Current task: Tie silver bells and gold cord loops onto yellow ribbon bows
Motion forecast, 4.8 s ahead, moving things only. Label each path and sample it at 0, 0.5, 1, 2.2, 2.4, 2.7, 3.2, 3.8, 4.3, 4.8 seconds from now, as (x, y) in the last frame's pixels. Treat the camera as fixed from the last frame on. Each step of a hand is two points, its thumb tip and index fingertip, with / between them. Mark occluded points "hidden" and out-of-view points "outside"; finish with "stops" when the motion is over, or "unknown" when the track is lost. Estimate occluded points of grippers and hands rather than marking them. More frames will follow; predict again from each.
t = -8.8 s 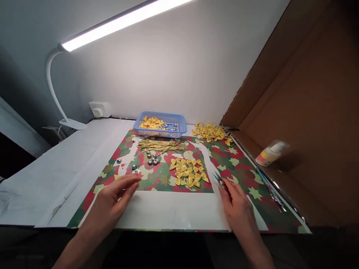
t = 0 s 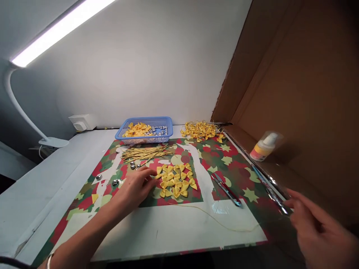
yellow ribbon bow: hidden hidden (154, 195) (154, 218) (154, 218) (155, 220) (155, 220) (155, 223) stops
needle with yellow thread: (206, 214) (197, 208) (192, 205) hidden hidden (205, 221) stops
left hand: (156, 178)/(159, 178) (162, 174)/(160, 179) (155, 196)/(152, 193) (149, 213)/(150, 213) (148, 214)/(149, 214) (149, 215)/(149, 217) (149, 214)/(150, 217) (151, 216)/(151, 220) (151, 218)/(151, 222) (151, 220)/(153, 224)
right hand: (285, 204)/(280, 191) (222, 208)/(209, 198) (207, 208)/(197, 199) (165, 216)/(154, 221) (165, 216)/(151, 222) (167, 219)/(152, 219) (166, 216)/(152, 222) (166, 219)/(151, 225) (169, 221)/(149, 219) (170, 223)/(150, 219)

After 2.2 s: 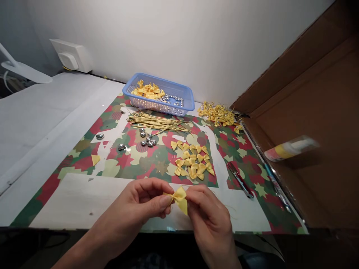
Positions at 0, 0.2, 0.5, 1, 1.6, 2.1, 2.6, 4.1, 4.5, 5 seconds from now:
yellow ribbon bow: (179, 199) (179, 199) (179, 201) (178, 200) (179, 203) stops
left hand: (176, 194)/(174, 193) (176, 195)/(174, 194) (175, 196)/(174, 197) (174, 195)/(174, 197) (177, 197)/(177, 201) (177, 200)/(177, 203) (178, 201)/(179, 206) stops
right hand: (189, 198)/(179, 202) (190, 198)/(175, 202) (189, 200)/(174, 199) (189, 198)/(174, 201) (188, 200)/(173, 205) (190, 202)/(171, 199) (190, 204)/(173, 199) (190, 204)/(174, 200) (191, 205)/(173, 204) (189, 207)/(173, 201)

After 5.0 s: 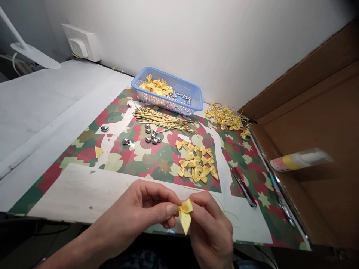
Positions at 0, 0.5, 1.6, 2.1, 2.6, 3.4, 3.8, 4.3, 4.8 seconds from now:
yellow ribbon bow: (185, 211) (185, 210) (185, 200) (137, 155) (170, 197) (164, 187) stops
needle with yellow thread: (232, 215) (232, 215) hidden hidden hidden (165, 225) (167, 230) (168, 227) (171, 229)
silver bell: (126, 142) (126, 142) (126, 142) (126, 142) (126, 142) (127, 145) (157, 195) (129, 162) (110, 138)
left hand: (182, 206)/(184, 211) (182, 205)/(184, 211) (183, 198)/(181, 199) (136, 156)/(133, 153) (161, 190)/(166, 189) (131, 144)/(137, 147) (159, 183)/(161, 188) (117, 136)/(121, 135) (150, 146)/(153, 151)

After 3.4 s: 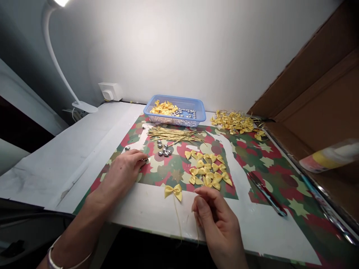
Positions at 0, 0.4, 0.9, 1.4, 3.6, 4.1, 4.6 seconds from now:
silver bell: (145, 160) (169, 197) (146, 171) (132, 155) stops
silver bell: (160, 153) (160, 153) (160, 153) (162, 154) (173, 196) (173, 194) (176, 200)
left hand: (147, 159)/(152, 161) (169, 187)/(173, 193) (137, 154)/(140, 152) (162, 159)/(166, 163) (169, 197)/(173, 197) (170, 194)/(174, 192) (169, 185)/(173, 184)
right hand: (198, 198)/(192, 195) (192, 203)/(185, 205) (194, 203)/(187, 205) (194, 205)/(188, 207) unknown

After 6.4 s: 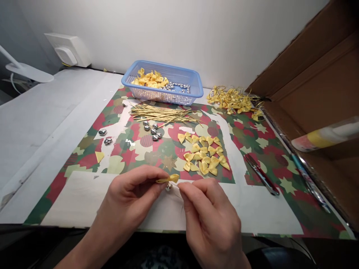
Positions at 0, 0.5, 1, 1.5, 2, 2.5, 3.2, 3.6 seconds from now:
yellow ribbon bow: (169, 179) (169, 181) (169, 181) (171, 181) (171, 181) (171, 183) (171, 185) (172, 187)
needle with yellow thread: (177, 191) (176, 192) (177, 191) (181, 196) (181, 195) (180, 198) (179, 196) (231, 207)
left hand: (162, 182)/(167, 177) (160, 183)/(168, 182) (160, 185)/(168, 183) (165, 182)/(170, 180) (164, 183)/(171, 182) (159, 184)/(166, 183) (160, 185)/(166, 186) (160, 188)/(167, 188)
right hand: (190, 192)/(179, 184) (189, 192)/(179, 188) (190, 191)/(178, 187) (195, 187)/(182, 186) (197, 186)/(182, 188) (191, 190)/(177, 191) (192, 191)/(177, 193) (184, 193)/(174, 194)

